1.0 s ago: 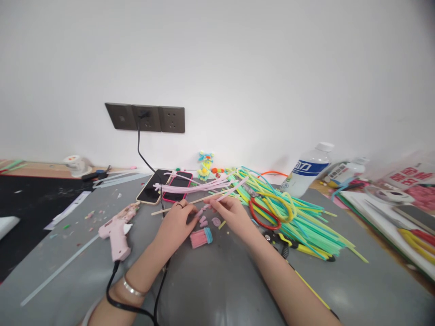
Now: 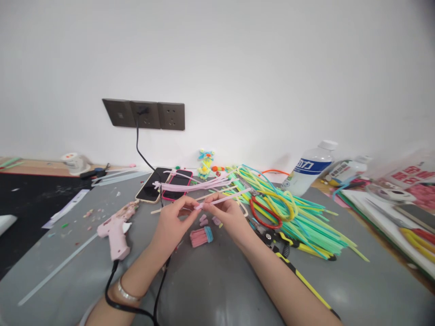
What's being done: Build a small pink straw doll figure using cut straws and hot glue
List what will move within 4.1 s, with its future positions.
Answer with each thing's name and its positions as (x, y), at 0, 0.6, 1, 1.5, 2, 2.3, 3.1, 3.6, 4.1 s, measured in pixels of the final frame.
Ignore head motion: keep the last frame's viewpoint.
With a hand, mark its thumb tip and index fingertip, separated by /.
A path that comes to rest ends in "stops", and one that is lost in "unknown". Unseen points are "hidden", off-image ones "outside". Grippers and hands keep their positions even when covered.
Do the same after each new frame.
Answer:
pink pipe cleaner: (223, 199) (226, 200) (226, 199) (227, 200) (229, 207) (226, 217) (226, 212) (224, 209) (218, 222)
left hand: (197, 208)/(198, 209) (198, 208)/(197, 208) (199, 205)/(197, 205) (198, 207)/(197, 208) (201, 210)/(199, 210) (199, 208)/(198, 210) (204, 213)/(201, 218) (202, 207)/(197, 214) (197, 204)/(192, 210)
right hand: (202, 205)/(207, 205) (203, 205)/(208, 204) (206, 202)/(206, 202) (209, 201)/(206, 204) (210, 203)/(210, 210) (212, 204)/(211, 211) (204, 208)/(200, 213) (205, 208)/(204, 211) (200, 215)/(199, 213)

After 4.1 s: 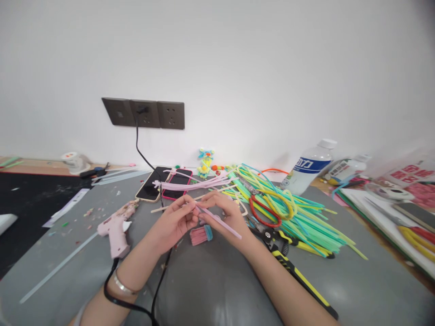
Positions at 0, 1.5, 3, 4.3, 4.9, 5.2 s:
pink pipe cleaner: (217, 220) (223, 206) (211, 198) (214, 197) (217, 215) (219, 209)
left hand: (197, 202)/(192, 209) (199, 210)/(198, 208) (206, 217)/(201, 220) (205, 213)/(201, 219) (203, 210)/(197, 218) (207, 212)/(199, 221)
right hand: (200, 214)/(199, 212) (205, 208)/(202, 207) (206, 205)/(205, 212) (204, 208)/(205, 211) (205, 210)/(207, 220) (205, 208)/(204, 217)

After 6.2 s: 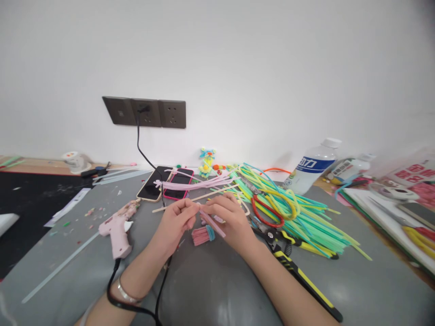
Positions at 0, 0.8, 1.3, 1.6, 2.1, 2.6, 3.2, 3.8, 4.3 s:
pink pipe cleaner: (212, 223) (220, 204) (215, 206) (213, 213) (211, 221) (208, 225) (211, 211) (204, 213) (205, 214)
left hand: (200, 203)/(190, 218) (201, 210)/(202, 213) (206, 209)/(207, 219) (213, 227)/(206, 236) (215, 230)/(208, 240) (217, 237)/(209, 246) (212, 219)/(204, 230) (203, 208)/(203, 210) (211, 219)/(204, 224)
right hand: (204, 212)/(201, 215) (209, 207)/(204, 210) (211, 209)/(209, 212) (209, 222)/(210, 224) (207, 221)/(210, 224) (204, 223)/(210, 229) (206, 211)/(208, 214) (205, 209)/(200, 213) (207, 206)/(202, 211)

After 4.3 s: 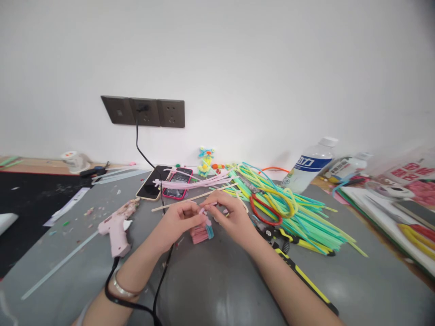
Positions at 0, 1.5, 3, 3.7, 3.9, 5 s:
left hand: (210, 217)/(203, 222) (199, 204)/(194, 213) (201, 211)/(204, 210) (200, 210)/(203, 209) (200, 210)/(203, 209) (200, 214)/(204, 215)
right hand: (205, 204)/(200, 210) (204, 212)/(197, 207) (203, 207)/(207, 213) (206, 215)/(206, 212) (208, 211)/(206, 213) (211, 214)/(210, 220)

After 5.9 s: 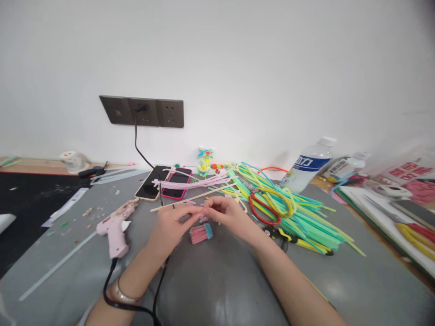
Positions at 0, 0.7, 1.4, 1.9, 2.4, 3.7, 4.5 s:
pink pipe cleaner: (204, 210) (203, 208) (201, 207) (199, 205) (189, 205) (196, 198) (197, 198)
pink and yellow doll torso: hidden hidden hidden hidden (230, 203) (204, 207) (204, 199)
left hand: (200, 212)/(204, 212) (199, 210)/(203, 197) (199, 206)/(202, 198) (200, 209)/(205, 201) (192, 207)/(195, 207) (205, 216)/(196, 213) (203, 210)/(202, 212)
right hand: (201, 209)/(204, 216) (203, 208)/(203, 211) (206, 204)/(206, 212) (204, 211)/(202, 218) (224, 202)/(227, 202) (210, 208)/(200, 207) (211, 202)/(196, 201)

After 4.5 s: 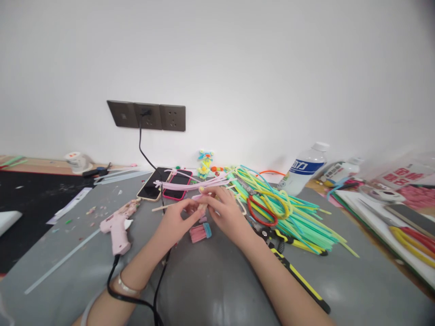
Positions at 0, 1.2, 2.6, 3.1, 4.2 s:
pink and yellow doll torso: (204, 199) (233, 182) (216, 191) (215, 193) (219, 195)
pink doll skirt with blue band: (200, 233) (200, 233) (197, 210) (197, 209) (195, 206)
left hand: (202, 209)/(202, 212) (206, 242)/(205, 227) (206, 216)/(198, 209) (205, 214)/(197, 208) (200, 210)/(197, 206)
right hand: (211, 203)/(196, 202) (231, 182)/(234, 183) (211, 196)/(216, 191) (209, 198)/(214, 193) (217, 197)/(220, 193)

